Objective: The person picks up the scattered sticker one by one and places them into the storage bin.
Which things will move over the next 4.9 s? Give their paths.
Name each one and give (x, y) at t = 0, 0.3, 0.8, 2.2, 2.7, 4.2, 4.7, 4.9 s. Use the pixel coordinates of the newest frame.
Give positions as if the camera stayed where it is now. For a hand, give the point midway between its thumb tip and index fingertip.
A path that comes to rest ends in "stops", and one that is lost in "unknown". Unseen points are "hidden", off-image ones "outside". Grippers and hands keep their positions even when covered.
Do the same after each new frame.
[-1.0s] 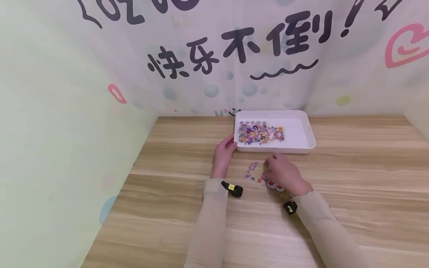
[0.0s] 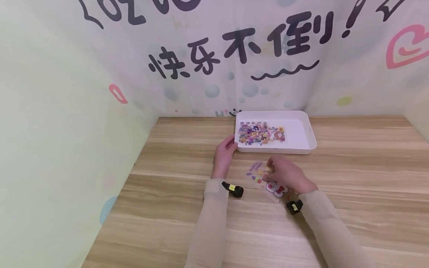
clear bunny sticker sheet: (276, 188) (275, 190) (272, 189) (268, 188) (266, 191) (260, 185) (264, 184) (267, 183)
right hand: (264, 172) (269, 171) (273, 170) (273, 166) (274, 165) (276, 164) (279, 161) (281, 159)

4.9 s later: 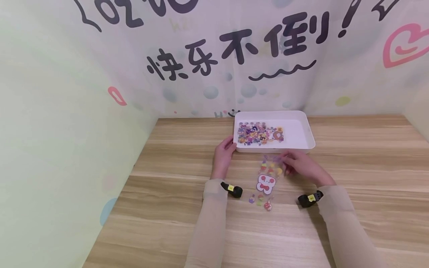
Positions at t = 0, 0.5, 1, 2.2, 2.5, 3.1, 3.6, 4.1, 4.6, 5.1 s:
clear bunny sticker sheet: (266, 183) (269, 180) (270, 176) (269, 159) (269, 155) (269, 146) (270, 139) (270, 134) (268, 131) (267, 126)
right hand: (280, 159) (285, 156) (286, 152) (294, 144) (296, 144) (299, 141) (300, 139) (300, 137) (298, 134) (295, 129)

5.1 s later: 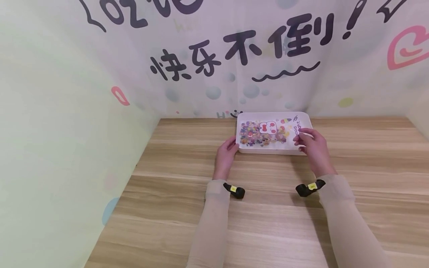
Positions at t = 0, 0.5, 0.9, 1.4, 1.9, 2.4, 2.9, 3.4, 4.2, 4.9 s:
clear bunny sticker sheet: (269, 127) (268, 125) (266, 123) (264, 125) (264, 125) (264, 126) (263, 129) (261, 133) stops
right hand: (298, 131) (296, 128) (295, 128) (292, 128) (291, 128) (290, 128) (286, 129) (283, 131) (283, 136) (284, 139)

